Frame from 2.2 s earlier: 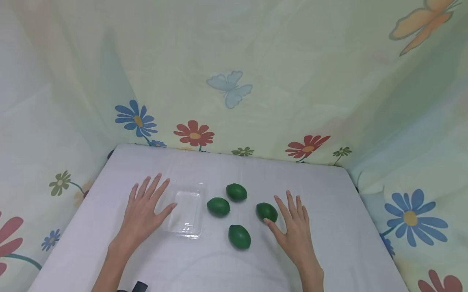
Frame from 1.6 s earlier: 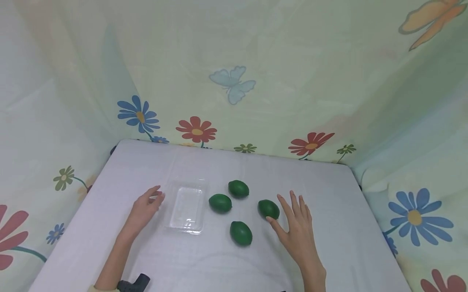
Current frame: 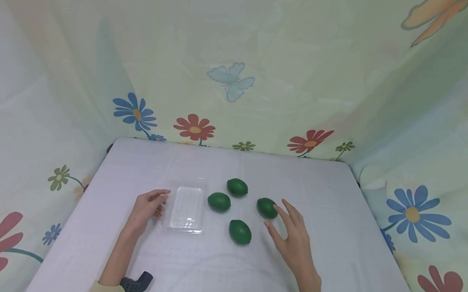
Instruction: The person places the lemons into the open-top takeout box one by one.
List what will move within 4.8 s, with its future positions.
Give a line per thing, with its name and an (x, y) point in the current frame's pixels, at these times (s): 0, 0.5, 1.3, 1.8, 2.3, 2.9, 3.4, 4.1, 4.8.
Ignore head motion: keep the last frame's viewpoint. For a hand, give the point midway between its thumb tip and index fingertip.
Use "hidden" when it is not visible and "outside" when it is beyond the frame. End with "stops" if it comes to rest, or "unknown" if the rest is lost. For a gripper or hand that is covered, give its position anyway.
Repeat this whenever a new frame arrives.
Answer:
green lemon: (240, 232) (240, 232) (239, 231) (228, 223) (196, 211) (179, 209) (176, 212) stops
right hand: (279, 215) (256, 226) (246, 229) (234, 223) (202, 211) (186, 207) (185, 210) (194, 212) (240, 218)

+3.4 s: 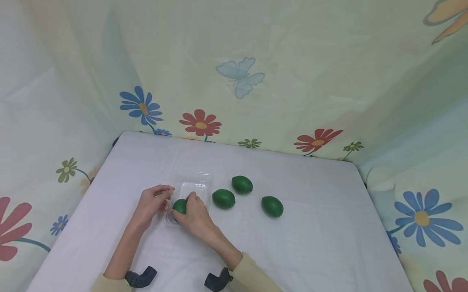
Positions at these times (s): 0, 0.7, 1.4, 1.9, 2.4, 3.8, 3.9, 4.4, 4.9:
green lemon: (272, 206) (272, 206) (272, 206) (272, 206) (272, 206) (246, 194) (235, 192) (194, 185) (186, 189)
right hand: (190, 206) (199, 209) (245, 216) (276, 204) (281, 201) (252, 191) (242, 188) (203, 179) (195, 183)

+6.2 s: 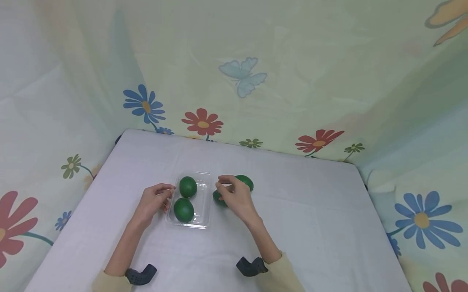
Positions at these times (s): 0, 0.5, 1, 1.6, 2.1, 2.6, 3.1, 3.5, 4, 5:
green lemon: (245, 182) (245, 182) (245, 182) (242, 183) (239, 181) (207, 177) (199, 178) stops
right hand: (227, 182) (264, 181) (262, 181) (249, 182) (245, 179) (214, 177) (206, 177) (206, 178) (218, 179) (233, 197)

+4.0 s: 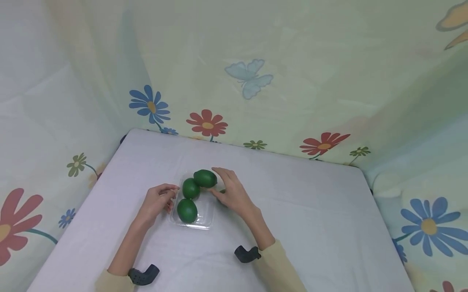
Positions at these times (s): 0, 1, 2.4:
green lemon: hidden (228, 198) (195, 196)
right hand: (221, 181) (236, 199) (199, 197)

